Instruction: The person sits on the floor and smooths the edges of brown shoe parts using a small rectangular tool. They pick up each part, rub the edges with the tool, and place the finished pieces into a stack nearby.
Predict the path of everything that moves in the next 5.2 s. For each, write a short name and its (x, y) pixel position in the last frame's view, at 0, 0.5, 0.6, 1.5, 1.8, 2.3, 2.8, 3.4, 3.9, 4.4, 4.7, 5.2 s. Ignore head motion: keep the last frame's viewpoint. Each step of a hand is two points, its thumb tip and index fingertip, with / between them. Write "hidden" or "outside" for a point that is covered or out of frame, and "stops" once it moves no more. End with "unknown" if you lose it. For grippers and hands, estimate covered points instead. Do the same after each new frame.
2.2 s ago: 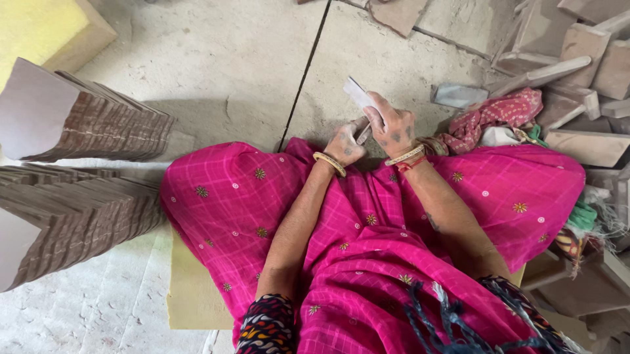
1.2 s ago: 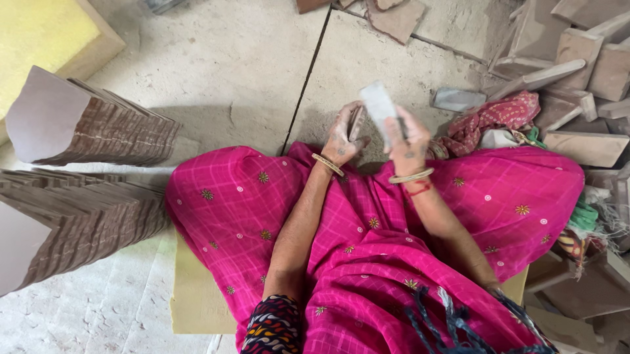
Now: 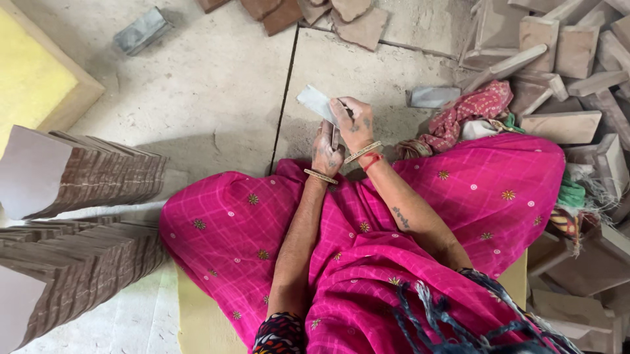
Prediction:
small pale grey rectangular sanding block: (321, 105) (319, 110) (316, 110) (330, 116) (334, 117) (334, 118) (334, 117) (353, 122) (339, 124) (338, 118) (337, 115) (359, 126)
left hand: (337, 146)/(332, 113) (341, 136)/(338, 116) (338, 138)/(336, 117) (338, 152)/(336, 125) (336, 151)/(340, 128) (336, 147)/(340, 129) (332, 149)/(336, 137) (334, 147)/(341, 128) (338, 148)/(342, 138) stops
right hand: (334, 100)/(331, 102) (332, 104)/(332, 106) (330, 102)/(329, 111) (340, 112)/(339, 118) (344, 114)/(344, 115) (346, 118)/(349, 115) (341, 119)/(347, 112) (358, 129)/(361, 125) (343, 129)/(349, 120) (341, 128)/(344, 117) (339, 122)/(338, 114) (363, 133)/(360, 125)

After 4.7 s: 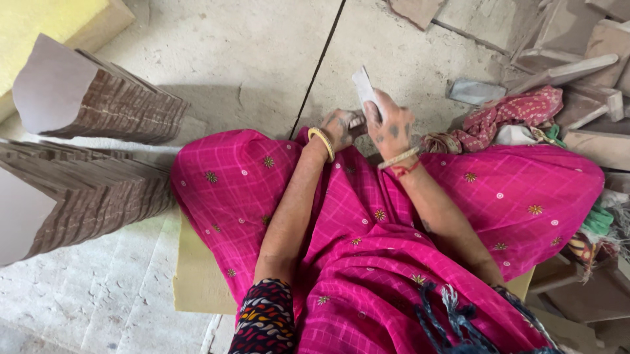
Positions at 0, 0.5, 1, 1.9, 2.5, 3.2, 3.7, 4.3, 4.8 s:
small pale grey rectangular sanding block: (367, 93) (389, 110) (369, 97) (369, 90) (376, 83) (369, 98) (382, 84) (365, 87) (361, 76)
flat brown shield-shaped piece: (356, 121) (359, 115) (354, 118) (358, 122) (364, 121) (357, 122) (370, 118) (363, 123) (356, 115)
left hand: (361, 130)/(368, 124) (363, 128)/(368, 120) (358, 130)/(368, 121) (363, 130)/(369, 115) (358, 131)/(370, 110) (358, 133)/(363, 121) (360, 132)/(374, 105) (364, 134)/(365, 114) (358, 125)/(359, 104)
right hand: (368, 101)/(369, 93) (391, 117)/(390, 108) (371, 105)/(372, 93) (368, 98)/(369, 91) (377, 88)/(382, 80) (373, 100)/(377, 90) (381, 87)/(383, 87) (370, 93)/(380, 81) (358, 78)/(363, 76)

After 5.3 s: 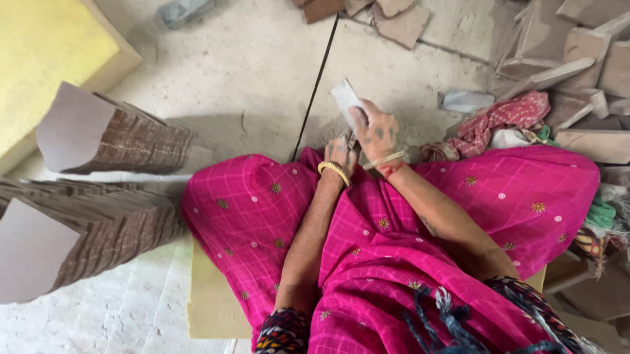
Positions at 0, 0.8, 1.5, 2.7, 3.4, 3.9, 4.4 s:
small pale grey rectangular sanding block: (349, 104) (349, 108) (357, 100) (375, 94) (360, 111) (354, 106) (370, 113)
right hand: (357, 101)/(360, 93) (354, 112)/(359, 106) (356, 93)/(364, 90) (373, 104)/(381, 94) (366, 117)/(370, 106) (361, 109)/(364, 99) (376, 115)/(380, 107)

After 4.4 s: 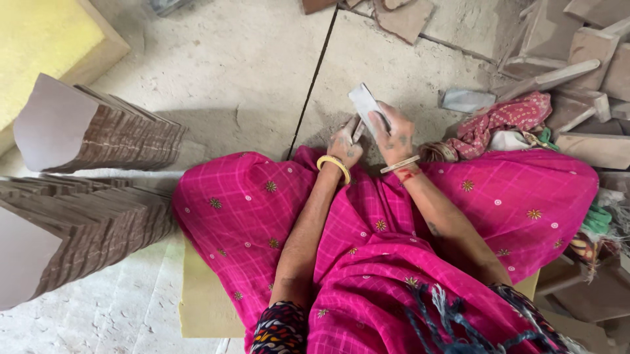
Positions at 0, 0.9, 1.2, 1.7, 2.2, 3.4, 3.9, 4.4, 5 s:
small pale grey rectangular sanding block: (368, 109) (360, 95) (363, 94) (380, 84) (374, 115) (354, 98) (371, 115) (363, 96) (368, 91)
flat brown shield-shaped piece: (357, 130) (361, 128) (362, 127) (358, 120) (348, 127) (343, 124) (348, 122) (356, 128) (360, 129)
left hand: (361, 139)/(359, 111) (354, 140)/(363, 111) (353, 143)/(363, 111) (354, 139)/(358, 107) (350, 134)/(357, 119) (342, 130)/(351, 121) (343, 134)/(351, 119) (354, 140)/(357, 127) (356, 149)/(358, 121)
right hand: (374, 112)/(379, 103) (366, 99)/(369, 84) (367, 101)/(370, 86) (383, 85)/(385, 78) (375, 119)/(377, 110) (356, 110)/(358, 100) (375, 118)/(376, 106) (366, 103)/(368, 97) (368, 101)/(373, 89)

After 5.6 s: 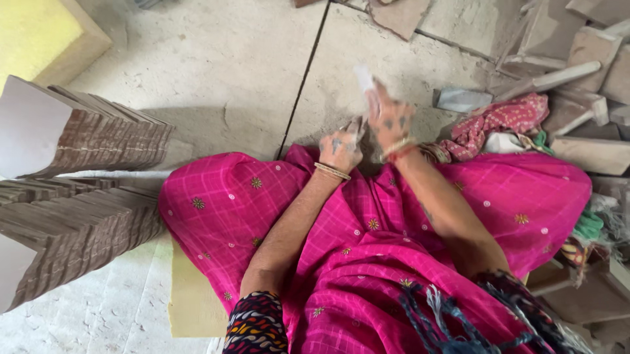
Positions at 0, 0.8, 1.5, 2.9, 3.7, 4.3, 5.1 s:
small pale grey rectangular sanding block: (367, 86) (364, 85) (363, 99) (373, 81) (348, 105) (356, 99) (365, 110)
flat brown shield-shaped piece: (358, 129) (357, 129) (348, 127) (358, 125) (345, 121) (354, 123) (333, 107)
left hand: (353, 146)/(355, 118) (352, 145)/(353, 120) (348, 140)/(351, 117) (352, 139)/(353, 118) (352, 128)/(351, 116) (351, 133)/(355, 110) (334, 110)/(342, 85)
right hand: (373, 94)/(377, 79) (369, 94)/(375, 82) (371, 102)/(373, 89) (372, 96)/(383, 78) (356, 106)/(349, 101) (359, 99)/(358, 98) (370, 117)/(373, 103)

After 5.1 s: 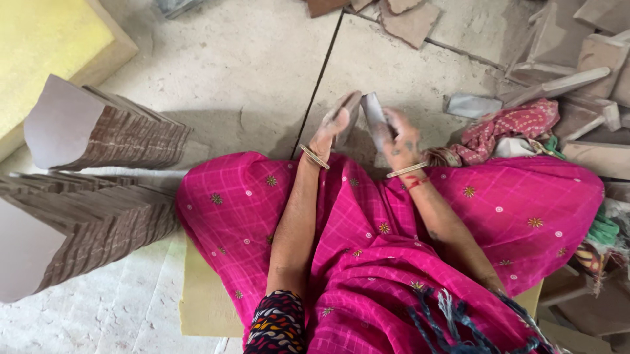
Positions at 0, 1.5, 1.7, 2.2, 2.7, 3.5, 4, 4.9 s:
small pale grey rectangular sanding block: (375, 117) (307, 115) (306, 113) (310, 91) (303, 98) (299, 98) (310, 69) (298, 114)
flat brown shield-shaped piece: (345, 113) (336, 105) (328, 105) (323, 105) (316, 101) (333, 93) (313, 95) (319, 95)
left hand: (345, 116)/(353, 93) (288, 105)/(321, 75) (288, 106)/(316, 78) (291, 108)/(315, 91) (292, 117)/(304, 83) (301, 102)/(317, 83) (291, 104)/(299, 78) (278, 104)/(298, 72)
right hand: (380, 124)/(384, 110) (310, 147)/(313, 102) (309, 143)/(312, 100) (302, 136)/(313, 88) (304, 134)/(315, 88) (300, 141)/(307, 90) (302, 124)/(313, 74) (295, 138)/(302, 93)

